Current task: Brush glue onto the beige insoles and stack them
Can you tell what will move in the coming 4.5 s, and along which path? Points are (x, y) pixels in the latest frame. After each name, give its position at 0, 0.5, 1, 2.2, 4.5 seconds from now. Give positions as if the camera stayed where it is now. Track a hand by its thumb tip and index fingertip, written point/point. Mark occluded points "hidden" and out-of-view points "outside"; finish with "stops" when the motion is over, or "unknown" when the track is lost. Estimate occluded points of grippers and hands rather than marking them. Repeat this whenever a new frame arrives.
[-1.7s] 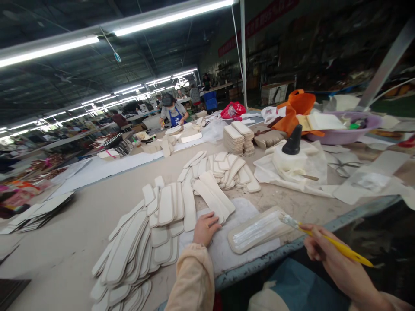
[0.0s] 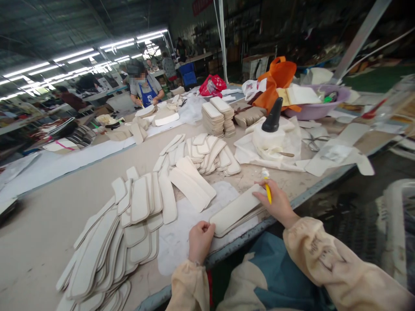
yellow glue brush: (268, 189) (265, 189) (264, 188) (246, 210) (293, 176)
beige insole: (239, 217) (239, 217) (239, 217) (239, 217) (265, 238)
thin cream insole liner: (237, 211) (236, 210) (236, 211) (237, 211) (266, 236)
left hand: (213, 224)/(213, 232) (213, 225)/(213, 232) (214, 225)/(213, 232) (215, 223)/(213, 233) (251, 244)/(252, 245)
right hand: (255, 192)/(259, 186) (254, 193)/(257, 186) (256, 192)/(257, 185) (241, 226)/(239, 208) (261, 175)/(273, 170)

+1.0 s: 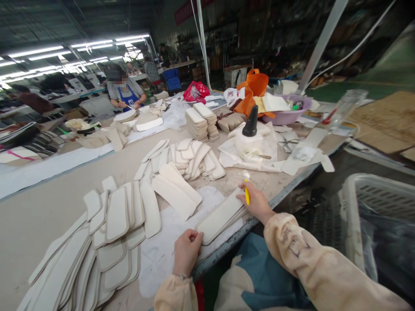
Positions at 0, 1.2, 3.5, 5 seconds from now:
yellow glue brush: (246, 191) (231, 214) (267, 179) (264, 186)
beige insole: (224, 220) (224, 220) (246, 243) (244, 244)
thin cream insole liner: (222, 216) (222, 216) (247, 242) (244, 243)
left hand: (200, 233)/(200, 241) (202, 231)/(200, 241) (234, 250)/(237, 251) (239, 268)/(252, 266)
right hand: (240, 195)/(240, 189) (227, 230)/(224, 213) (239, 180)/(250, 174) (239, 186)/(246, 180)

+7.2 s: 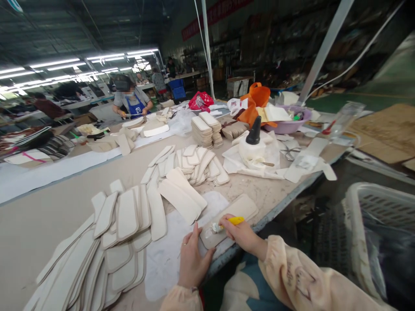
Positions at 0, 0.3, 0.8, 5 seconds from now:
yellow glue brush: (230, 223) (254, 204) (240, 220) (293, 160)
left hand: (209, 247)/(196, 223) (209, 246)/(196, 223) (210, 248)/(197, 224) (193, 219)/(190, 214)
right hand: (222, 218)/(223, 227) (246, 202)/(246, 208) (234, 215)/(231, 222) (278, 160)/(273, 163)

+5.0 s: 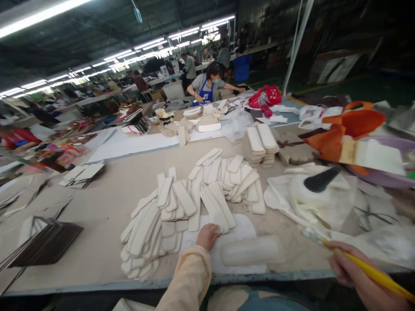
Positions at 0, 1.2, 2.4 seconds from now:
yellow glue brush: (360, 266) (306, 282) (288, 251)
thin cream insole liner: (215, 208) (249, 291) (251, 248)
left hand: (221, 233)/(220, 226) (228, 287)/(228, 286) unknown
right hand: (337, 253)/(330, 247) (295, 279)/(295, 276) (277, 251)/(284, 254)

